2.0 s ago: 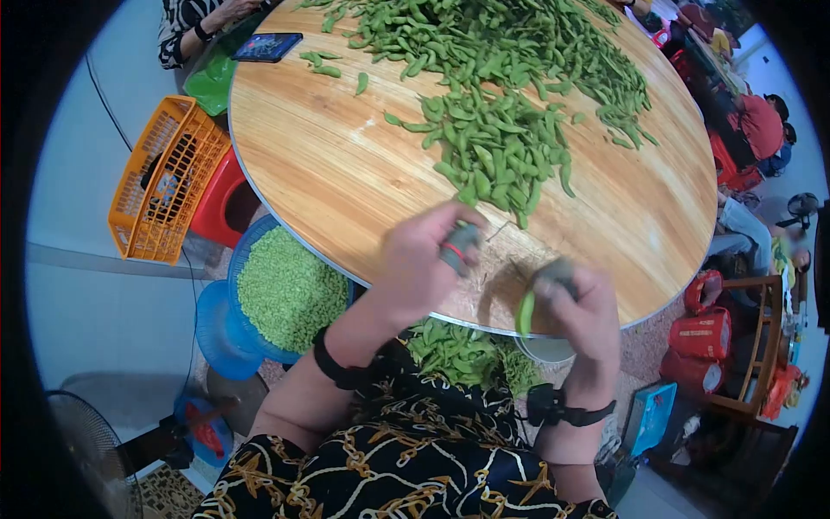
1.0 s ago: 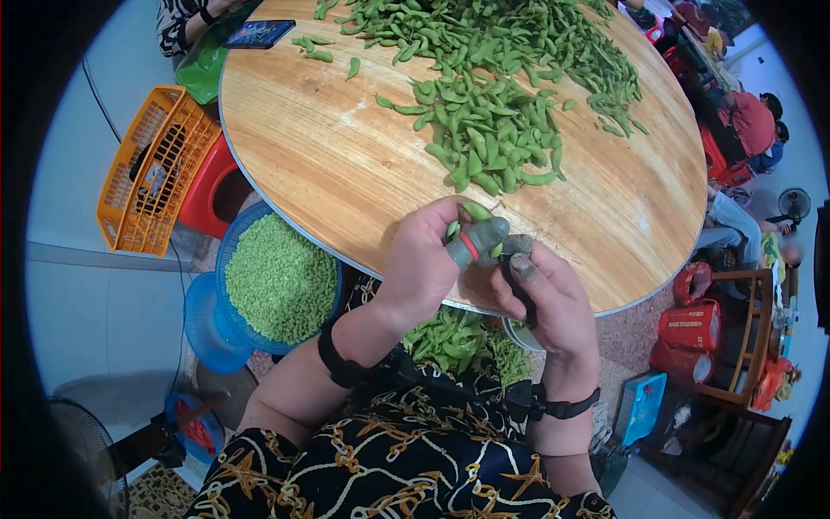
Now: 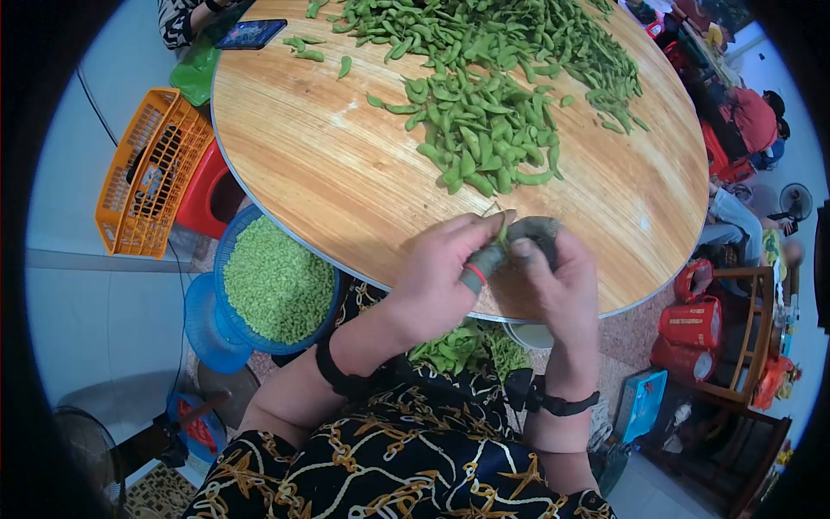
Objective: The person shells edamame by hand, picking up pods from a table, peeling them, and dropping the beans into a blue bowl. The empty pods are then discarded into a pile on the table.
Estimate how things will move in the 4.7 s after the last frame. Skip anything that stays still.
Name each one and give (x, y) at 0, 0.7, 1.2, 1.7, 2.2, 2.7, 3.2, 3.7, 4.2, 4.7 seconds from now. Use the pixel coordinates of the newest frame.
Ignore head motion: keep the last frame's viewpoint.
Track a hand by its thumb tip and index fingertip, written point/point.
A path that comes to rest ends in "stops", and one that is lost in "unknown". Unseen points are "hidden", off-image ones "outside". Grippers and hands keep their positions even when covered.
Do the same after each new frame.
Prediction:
green edamame pod: (503, 234) (494, 240) (516, 260) (524, 261) (521, 252) (550, 267) hidden hidden hidden hidden
green edamame pod: hidden hidden hidden hidden (502, 181) (502, 181) (522, 202) (501, 247) (506, 267) (498, 229)
small black-handled blade: hidden hidden hidden hidden hidden hidden hidden (538, 304) (528, 324) hidden
handful of shelled edamame beans: hidden hidden hidden (499, 261) (486, 256) (473, 250) (461, 245) (463, 253) (466, 262) (464, 241)
left hand: (489, 258)/(510, 214) (492, 245)/(506, 211) (504, 272)/(528, 225) (517, 271)/(533, 239) (503, 245)/(504, 243) (489, 251)/(503, 237) (496, 271)/(505, 224) (492, 243)/(501, 236) (505, 264)/(503, 256) (498, 248)/(500, 216)
right hand: (518, 241)/(515, 237) (510, 240)/(511, 231) (512, 228)/(509, 214) (539, 222)/(534, 211) (544, 212)/(547, 199) (570, 236)/(570, 212) (542, 218)/(548, 205) (540, 265)/(516, 275) (520, 280)/(504, 289) (519, 252)/(510, 253)

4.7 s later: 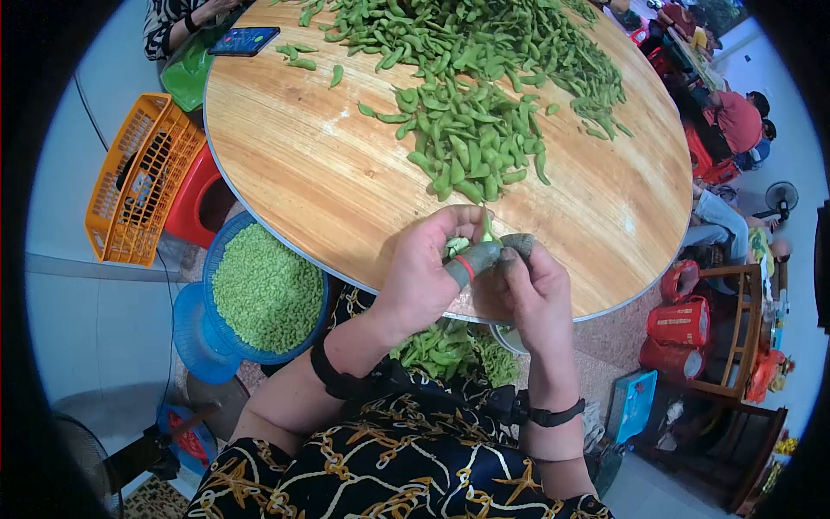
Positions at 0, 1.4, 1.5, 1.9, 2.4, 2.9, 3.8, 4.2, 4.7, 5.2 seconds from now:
green edamame pod: (488, 234) (487, 289) (490, 292) hidden hidden hidden hidden hidden hidden hidden
green edamame pod: hidden hidden hidden (517, 176) (494, 269) (488, 276) (490, 282) (489, 257) (492, 271) (480, 240)
left hand: (488, 252)/(489, 221) (480, 267)/(486, 254) (478, 267)/(484, 256) (449, 231)/(458, 229) (487, 257)/(491, 234) (482, 253)/(481, 247) (489, 271)/(484, 252) (478, 250)/(473, 234) (478, 263)/(478, 240) (484, 263)/(484, 228)
right hand: (508, 255)/(500, 256) (520, 257)/(508, 259) (522, 255)/(511, 257) (526, 195)/(530, 173) (508, 260)/(499, 263) (511, 276)/(492, 295) (504, 278)/(484, 280) (513, 273)/(489, 290) (504, 275)/(488, 291) (496, 261)/(490, 265)

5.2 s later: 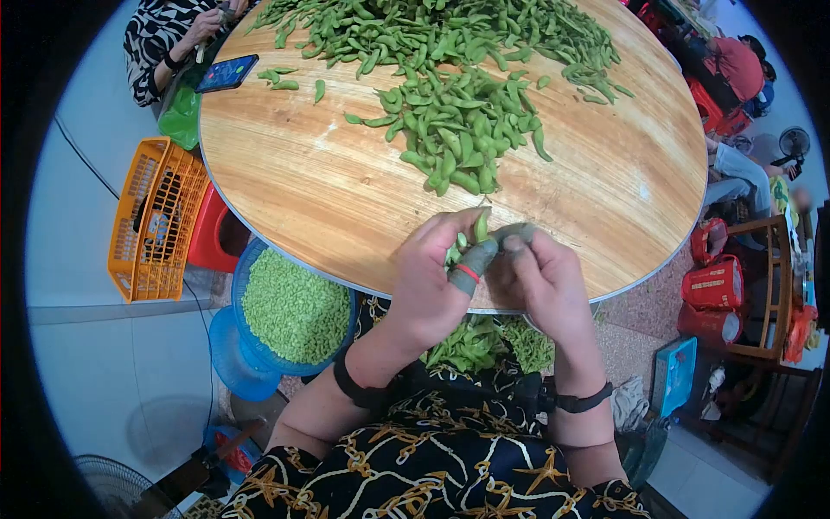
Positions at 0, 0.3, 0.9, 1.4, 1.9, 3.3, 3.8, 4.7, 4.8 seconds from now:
green edamame pod: (481, 231) (478, 253) (485, 266) hidden hidden hidden hidden hidden hidden
curved green edamame pod: (539, 144) (539, 144) (539, 144) (539, 144) (539, 144) (478, 282) (487, 270) hidden hidden
green edamame pod: hidden hidden hidden hidden hidden hidden hidden (521, 200) (505, 220)
handful of shelled edamame beans: (455, 250) (465, 261) (460, 265) (439, 240) (418, 216) (442, 269) (445, 261) (465, 288) (460, 268)
left hand: (487, 254)/(482, 218) (488, 264)/(488, 213) (480, 276)/(493, 225) (472, 283)/(513, 222) (443, 214)/(440, 200) (474, 263)/(478, 258) (476, 273)/(474, 248) (500, 296)/(509, 273) (496, 273)/(498, 242)
right hand: (500, 250)/(496, 255) (499, 244)/(498, 242) (499, 257)/(491, 255) (509, 229)/(501, 241) (508, 265)/(513, 261) (498, 281)/(493, 302) (502, 264)/(487, 284) (534, 226)/(527, 230) (520, 239)/(516, 238)

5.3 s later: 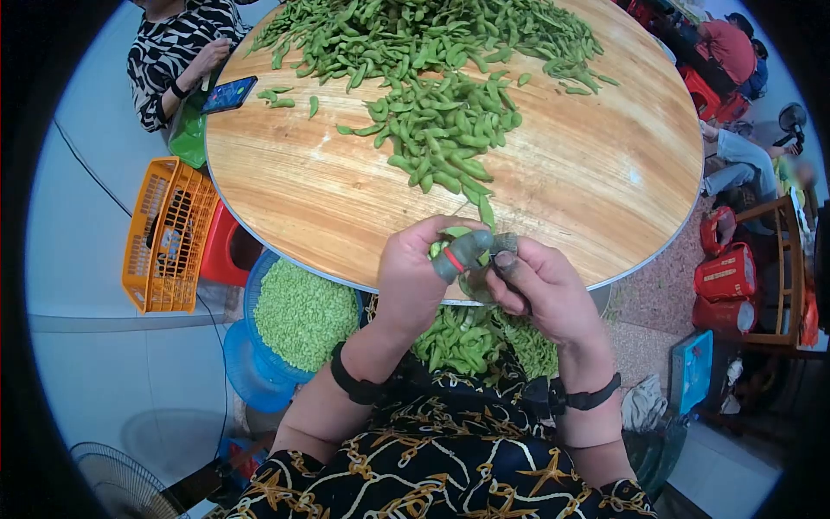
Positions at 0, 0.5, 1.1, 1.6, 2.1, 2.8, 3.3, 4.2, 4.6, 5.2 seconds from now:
green edamame pod: (464, 236) (460, 240) (486, 245) (498, 290) (470, 287) hidden hidden hidden hidden hidden
green edamame pod: (486, 210) (486, 210) (486, 210) (486, 210) (481, 212) (463, 251) (473, 258) (468, 272) (465, 248) (478, 256)
small black-handled blade: (516, 291) hidden hidden hidden hidden (505, 292) (510, 296) (496, 311) hidden hidden
handful of shelled edamame beans: (438, 248) (441, 252) (463, 261) (435, 255) (406, 249) (423, 253) (428, 261) (428, 269) (445, 260) (458, 266)
left hand: (477, 238)/(480, 230) (477, 255)/(481, 245) (486, 261)/(487, 213) (479, 292)/(496, 263) (437, 254)/(441, 223) (458, 250)/(461, 238) (470, 271)/(480, 250) (467, 276)/(466, 271) (483, 265)/(471, 253) (475, 265)/(477, 214)
right hand: (500, 257)/(493, 281) (492, 263)/(482, 273) (505, 235)/(503, 236) (519, 257)/(507, 260) (496, 227)/(508, 221) (497, 258)/(481, 283) (498, 256)/(480, 275) (483, 279)/(473, 297) (487, 268)/(481, 272) (496, 241)/(494, 234)

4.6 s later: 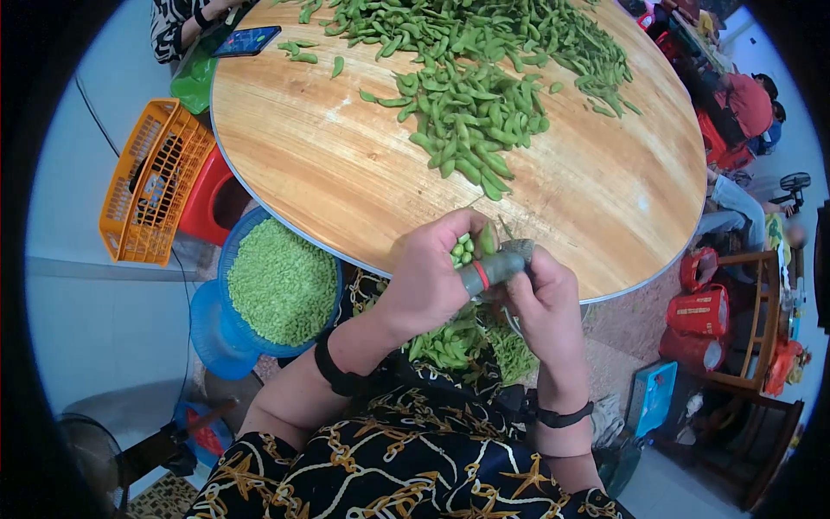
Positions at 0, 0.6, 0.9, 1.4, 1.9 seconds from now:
green edamame pod: (488, 241) (499, 252) (502, 270) (492, 258) (474, 285)
handful of shelled edamame beans: (462, 250) (475, 258) (458, 253) (444, 269) (436, 249)
left hand: (500, 261)/(490, 247) (492, 261)/(504, 209) (496, 266)/(509, 212) (472, 236)/(480, 228) (466, 263)/(476, 249)
right hand: (504, 266)/(495, 269) (519, 240)/(517, 232) (511, 245)/(506, 246) (515, 235)/(509, 241) (501, 251)/(501, 253)

